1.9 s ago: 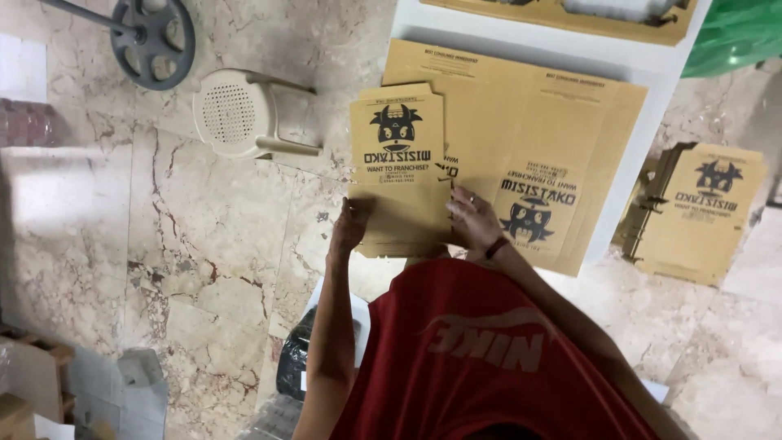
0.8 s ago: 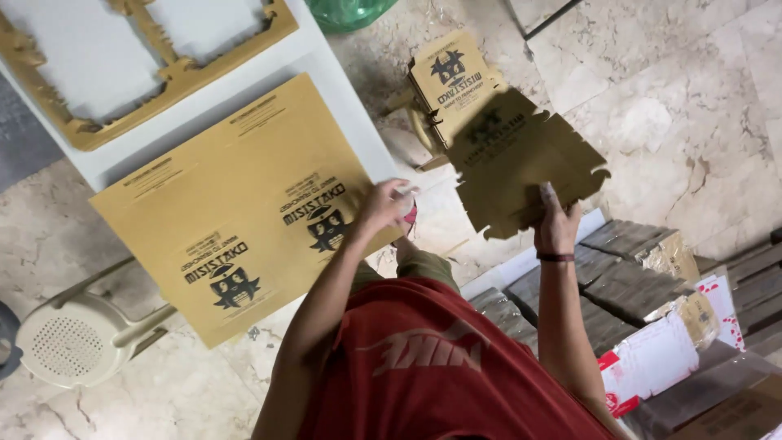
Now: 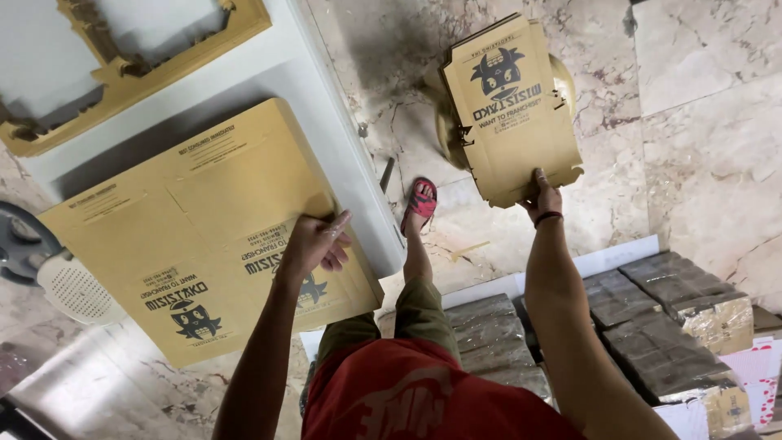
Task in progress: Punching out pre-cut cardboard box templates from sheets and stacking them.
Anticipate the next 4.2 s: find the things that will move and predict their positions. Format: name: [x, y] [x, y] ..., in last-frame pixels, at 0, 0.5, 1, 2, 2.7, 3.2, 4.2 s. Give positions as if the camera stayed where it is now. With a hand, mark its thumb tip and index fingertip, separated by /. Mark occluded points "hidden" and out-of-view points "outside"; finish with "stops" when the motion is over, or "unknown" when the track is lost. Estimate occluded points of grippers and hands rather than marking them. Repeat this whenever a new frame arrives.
pre-cut cardboard sheet with two printed templates: [220, 235] [220, 235] [220, 235] [231, 236] [240, 240] [240, 240] [237, 232]
cardboard offcut frame with two openings: [104, 49] [104, 49] [104, 49] [104, 49] outside outside [89, 60]
left hand: [349, 212]/[347, 241] [349, 214]/[348, 236] [241, 297]/[223, 280] [142, 343]/[144, 323] [76, 145]/[38, 85] [79, 139]/[75, 93] [155, 321]/[158, 312]
right hand: [538, 165]/[542, 171] [525, 175]/[535, 194] [376, 265]/[386, 253] [385, 250]/[391, 246] [259, 58]/[237, 20] [241, 40]/[259, 40] [376, 261]/[389, 259]

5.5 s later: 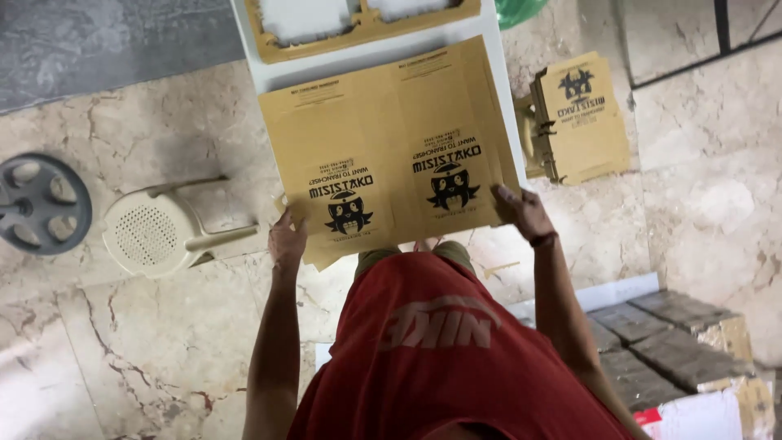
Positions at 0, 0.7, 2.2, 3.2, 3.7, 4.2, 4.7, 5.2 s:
pre-cut cardboard sheet with two printed templates: [391, 149] [387, 177] [379, 165] [383, 167] [385, 170] [385, 167] [389, 161] [382, 168]
left hand: [308, 216]/[293, 204] [348, 244]/[329, 227] [469, 227]/[475, 182] [487, 146]/[463, 96] [485, 149]/[461, 97] [480, 168]/[456, 113] [464, 166]/[457, 114] [458, 160]/[453, 117]
right hand: [490, 184]/[491, 186] [499, 228]/[492, 227] [502, 231]/[496, 235] [492, 159]/[485, 179] [488, 164]/[490, 184] [501, 155]/[490, 174] [504, 147]/[496, 170] [492, 138]/[498, 160]

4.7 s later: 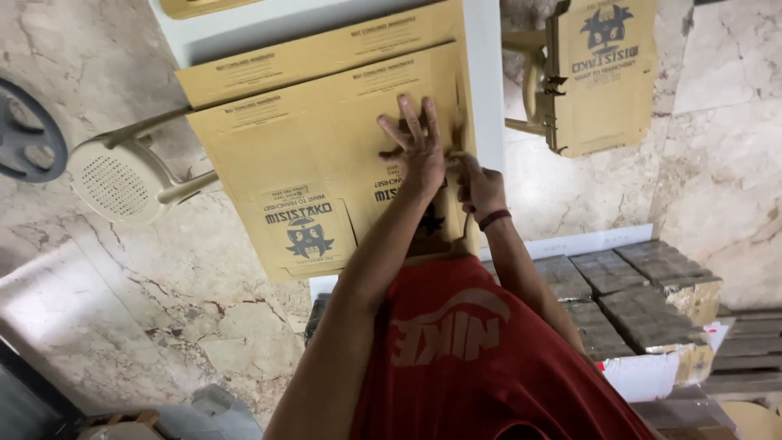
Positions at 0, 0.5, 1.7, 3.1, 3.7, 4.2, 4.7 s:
pre-cut cardboard sheet with two printed templates: [341, 161] [336, 163] [341, 162] [346, 186] [350, 187] [357, 186] [346, 183]
left hand: [433, 162]/[425, 104] [427, 151]/[422, 104] [423, 161]/[450, 125] [350, 258]/[348, 210] [337, 240]/[350, 204] [350, 226]/[341, 174] [267, 230]/[239, 213]
right hand: [472, 158]/[461, 184] [461, 143]/[471, 160] [530, 148]/[522, 154] [333, 261]/[342, 269] [339, 270]/[334, 264] [344, 264]/[339, 276] [347, 260]/[350, 251]

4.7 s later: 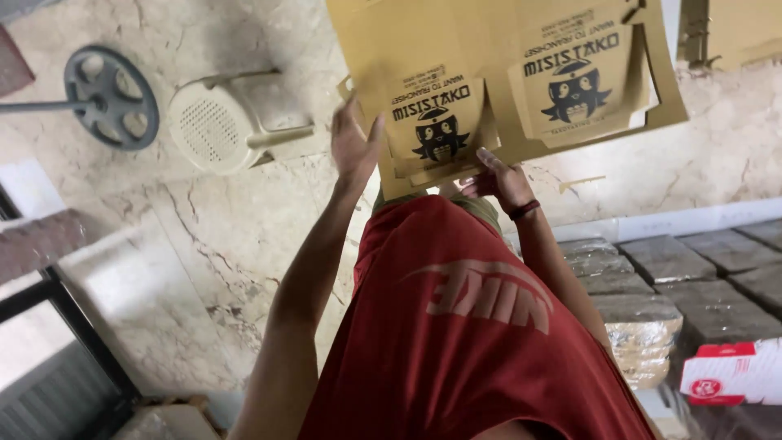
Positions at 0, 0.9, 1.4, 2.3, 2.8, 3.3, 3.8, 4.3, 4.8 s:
pre-cut cardboard sheet with two printed templates: [491, 49] [466, 40] [477, 34] [480, 31] [454, 23] [463, 18] [472, 22] [468, 18] [452, 23]
left hand: [392, 114]/[362, 96] [392, 146]/[409, 157] [385, 126]/[399, 138] [359, 96]/[388, 111] [357, 78]/[378, 101] [378, 84]/[392, 99] [370, 84]/[389, 100] [352, 77]/[357, 98] [342, 75]/[364, 91]
right hand: [479, 153]/[474, 153] [440, 61]/[357, 65] [378, 119]/[399, 128] [365, 89]/[392, 104] [356, 77]/[380, 97] [360, 76]/[384, 100] [377, 99]/[411, 103] [382, 98]/[404, 105] [356, 76]/[378, 91]

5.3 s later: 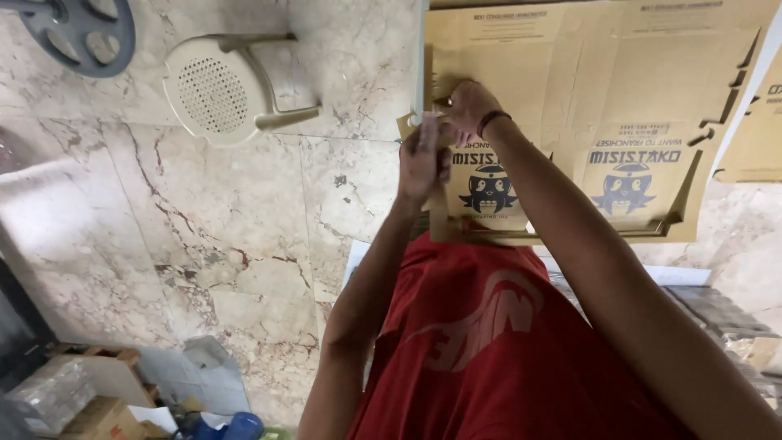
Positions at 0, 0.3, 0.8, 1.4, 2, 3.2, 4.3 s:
left hand: [437, 125]/[455, 126] [436, 162]/[437, 168] [441, 210]/[442, 211] [532, 133]/[520, 90] [529, 125]/[528, 58] [509, 121]/[514, 70] [563, 145]/[541, 152]
right hand: [437, 111]/[440, 105] [477, 122]/[485, 132] [558, 183]/[567, 198] [549, 184]/[539, 174] [566, 147]/[544, 162] [591, 149]/[567, 178] [617, 130]/[608, 158]

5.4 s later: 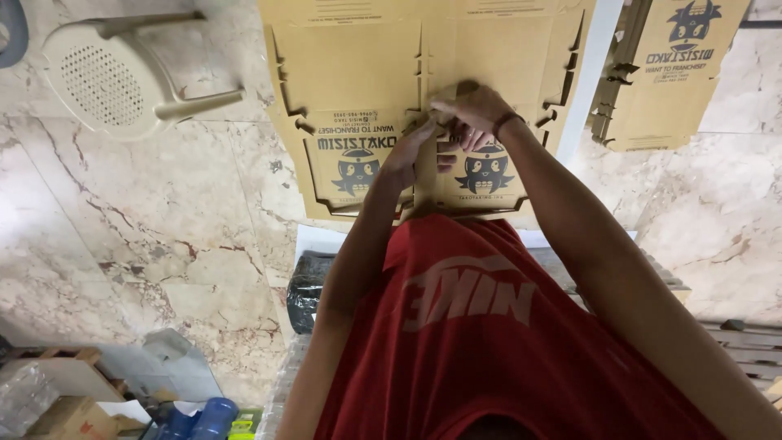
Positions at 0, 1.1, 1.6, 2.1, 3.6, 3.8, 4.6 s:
pre-cut cardboard sheet with two printed templates: [425, 104] [424, 101] [420, 111] [426, 111] [417, 156] [415, 135] [408, 113]
left hand: [437, 117]/[451, 126] [434, 159]/[439, 145] [421, 219]/[407, 203] [338, 18]/outside [342, 216]/[323, 205] [298, 206]/[278, 193] [503, 182]/[495, 126]
right hand: [432, 101]/[456, 127] [416, 111]/[449, 116] [515, 147]/[498, 155] [390, 215]/[378, 201] [502, 241]/[509, 228] [511, 216]/[515, 206] [512, 203]/[510, 206]

